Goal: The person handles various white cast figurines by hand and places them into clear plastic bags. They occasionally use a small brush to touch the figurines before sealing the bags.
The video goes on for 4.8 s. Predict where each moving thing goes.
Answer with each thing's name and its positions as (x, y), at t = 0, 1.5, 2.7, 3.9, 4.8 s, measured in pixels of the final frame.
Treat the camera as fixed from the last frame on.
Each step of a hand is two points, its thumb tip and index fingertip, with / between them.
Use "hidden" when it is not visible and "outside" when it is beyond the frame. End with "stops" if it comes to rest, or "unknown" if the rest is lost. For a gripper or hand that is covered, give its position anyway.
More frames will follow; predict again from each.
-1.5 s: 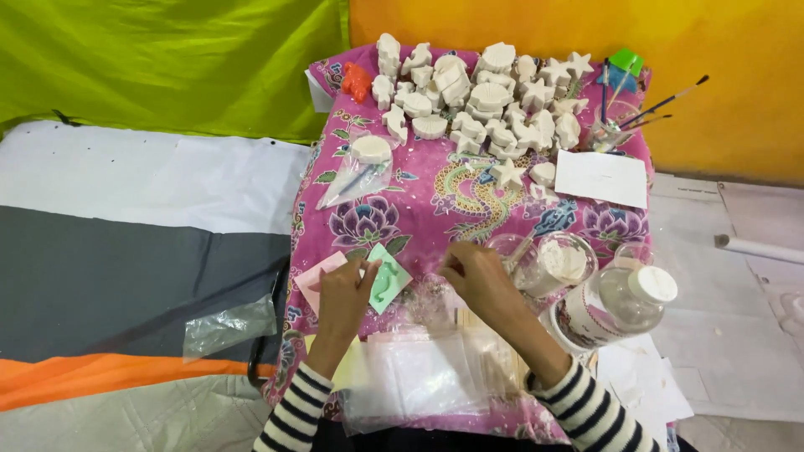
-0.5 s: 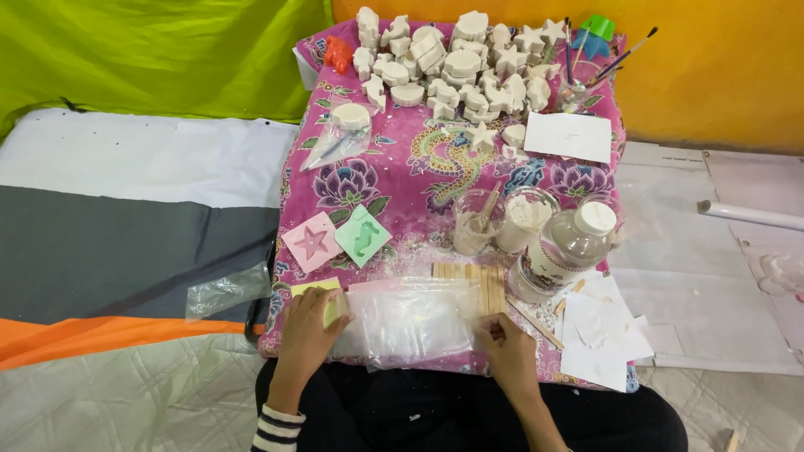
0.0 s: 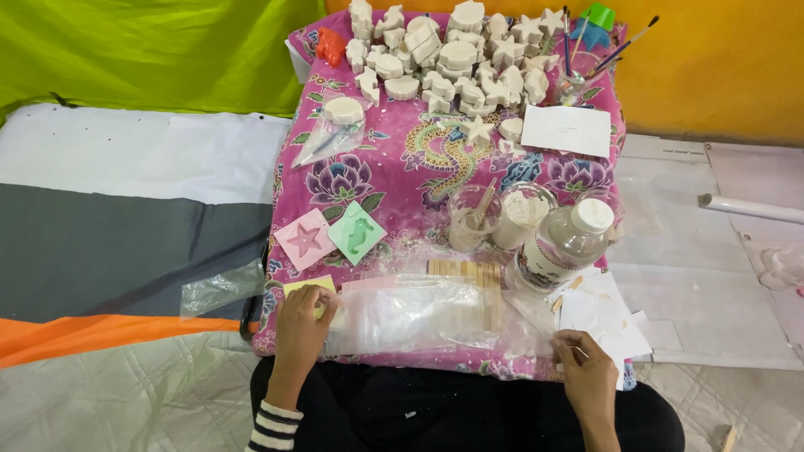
clear plastic bag: (490, 320) (451, 332) (461, 385) (454, 346) (459, 335)
left hand: (337, 306)/(330, 302) (460, 381)/(458, 391) (423, 361)/(422, 387) (448, 386)/(437, 380) (454, 366)/(458, 357)
right hand: (555, 344)/(554, 341) (498, 371)/(501, 379) (491, 375)/(489, 413) (476, 395)/(488, 378) (495, 367)/(500, 336)

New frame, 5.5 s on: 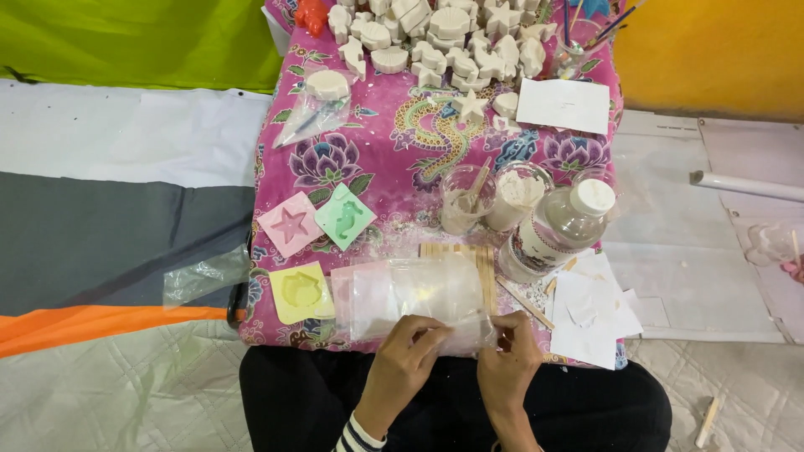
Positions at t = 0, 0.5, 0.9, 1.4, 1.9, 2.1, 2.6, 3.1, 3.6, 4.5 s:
clear plastic bag: (446, 305) (377, 247) (339, 201) (340, 155) (339, 157) (343, 160) (349, 169) (349, 166) (335, 161) (342, 150)
white cast seahorse figurine: hidden outside outside outside outside outside outside outside outside (398, 184)
left hand: (441, 344)/(450, 330) (364, 276)/(365, 260) (332, 229)/(329, 215) (330, 181)/(323, 166) (327, 190)/(322, 171) (330, 193)/(325, 178) (338, 202)/(333, 186) (337, 197)/(334, 182) (330, 182)/(325, 169) (363, 187)/(369, 174)
right hand: (485, 326)/(493, 327) (441, 226)/(454, 179) (431, 31)/(435, 17) (424, 30)/(428, 19) outside outside (482, 1)/outside outside outside (417, 195)/(431, 175)

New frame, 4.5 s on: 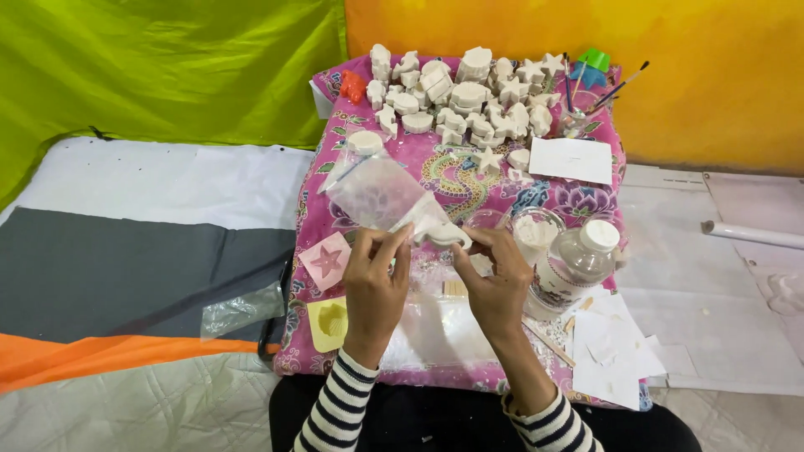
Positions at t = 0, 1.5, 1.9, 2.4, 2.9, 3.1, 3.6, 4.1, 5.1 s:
clear plastic bag: (389, 203) (424, 262) (430, 267) (431, 277) (435, 285) (435, 284) (424, 279) (423, 280) (411, 282)
white cast seahorse figurine: (441, 234) (418, 266) (416, 262) (415, 267) (411, 271) (412, 273) (395, 270) (392, 270) (377, 272)
left hand: (407, 236)/(413, 224) (429, 277)/(423, 261) (437, 286)/(432, 264) (433, 298)/(435, 282) (419, 289)/(432, 270) (425, 297)/(432, 280) (414, 283)/(410, 264) (407, 280)/(415, 262) (391, 276)/(404, 264)
right hand: (453, 243)/(466, 225) (448, 282)/(460, 292) (448, 292)/(443, 296) (452, 309)/(435, 284) (456, 320)/(446, 320) (459, 322)/(453, 324) (465, 304)/(450, 286) (452, 295)/(449, 288) (429, 318)/(436, 284)

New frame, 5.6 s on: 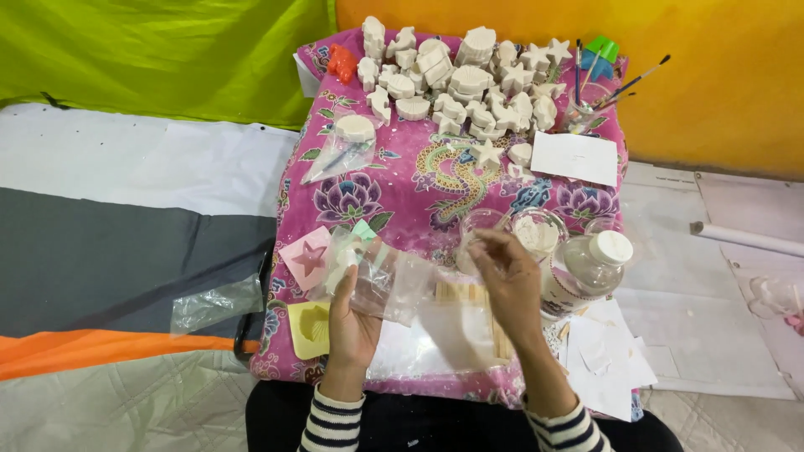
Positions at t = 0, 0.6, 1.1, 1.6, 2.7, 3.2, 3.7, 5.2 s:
clear plastic bag: (379, 276) (371, 248) (363, 242) (374, 253) (423, 300) (422, 313) (427, 316) (426, 337)
white cast seahorse figurine: (344, 260) (344, 238) (336, 237) (343, 241) (394, 281) (399, 300) (403, 309) (400, 332)
white cast figurine: (481, 113) (481, 96) (487, 99) (476, 135) (463, 318) (444, 328) (444, 329) (432, 336)
left hand: (352, 273)/(375, 243) (325, 239)/(353, 213) (299, 240)/(347, 212) (325, 243)/(351, 215) (363, 290)/(425, 270) (374, 304)/(412, 278) (384, 312)/(430, 304) (410, 339)/(427, 308)
right hand: (473, 254)/(475, 235) (484, 112)/(485, 93) (492, 105)/(497, 95) (479, 148)/(495, 120) (460, 335)/(487, 315) (454, 364)/(463, 322) (456, 360)/(462, 339) (462, 373)/(466, 360)

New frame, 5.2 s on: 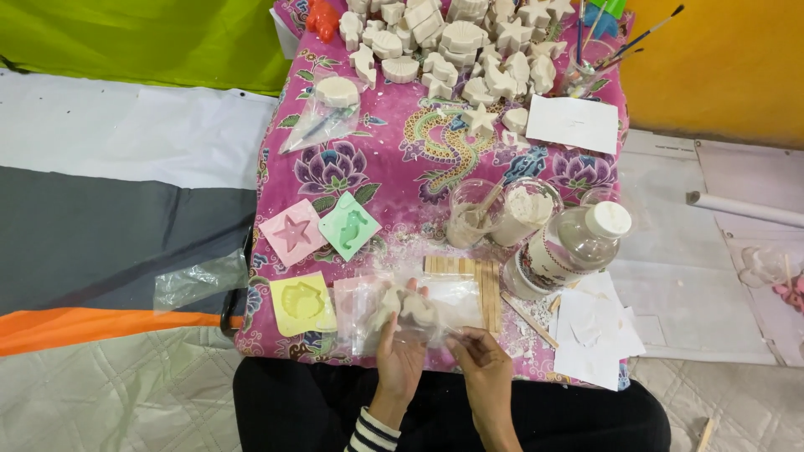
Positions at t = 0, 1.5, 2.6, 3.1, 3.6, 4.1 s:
clear plastic bag: (412, 311) (422, 248) (417, 256) stops
white cast seahorse figurine: (386, 308) (393, 240) stops
white cast figurine: (418, 310) (427, 251) (425, 256) (422, 251) (418, 249) (412, 252)
left hand: (395, 314)/(413, 283) (399, 251)/(405, 235) (393, 251)/(416, 241) (396, 251)/(424, 243) (391, 251)/(419, 243) (387, 249)/(412, 240)
right hand: (448, 346)/(453, 334) (446, 271)/(452, 274) (437, 277)/(443, 258) (437, 275)/(435, 274) stops

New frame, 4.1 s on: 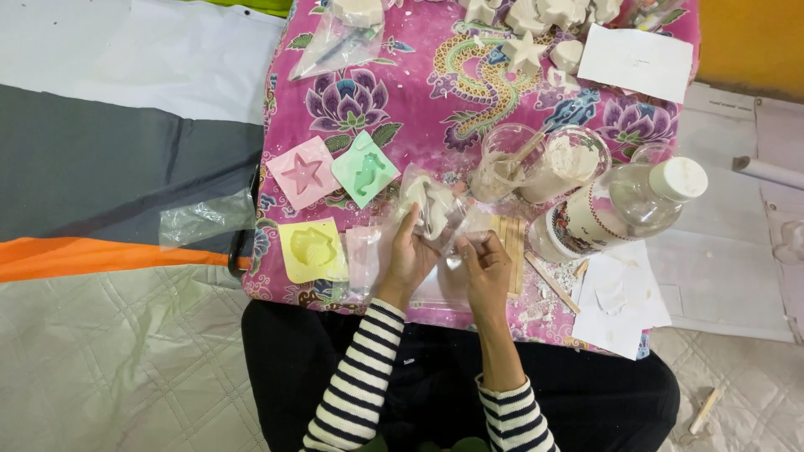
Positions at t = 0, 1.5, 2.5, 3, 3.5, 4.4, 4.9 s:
clear plastic bag: (440, 213) (442, 217) (438, 197) (443, 196) (442, 199) (449, 179) (479, 106)
white cast seahorse figurine: (413, 197) (410, 207) (412, 191) (412, 188) (409, 188) (417, 170) (446, 95)
white cast figurine: (437, 210) (435, 208) (438, 190) (440, 184) (436, 186) (447, 167) (477, 88)
left hand: (410, 204)/(439, 196) (440, 230)/(429, 207) (438, 206)/(441, 191) (441, 198)/(440, 176) (438, 200)/(437, 177) (445, 179)/(445, 163) (475, 105)/(473, 93)
right hand: (460, 240)/(460, 239) (474, 248)/(483, 217) outside outside outside outside outside

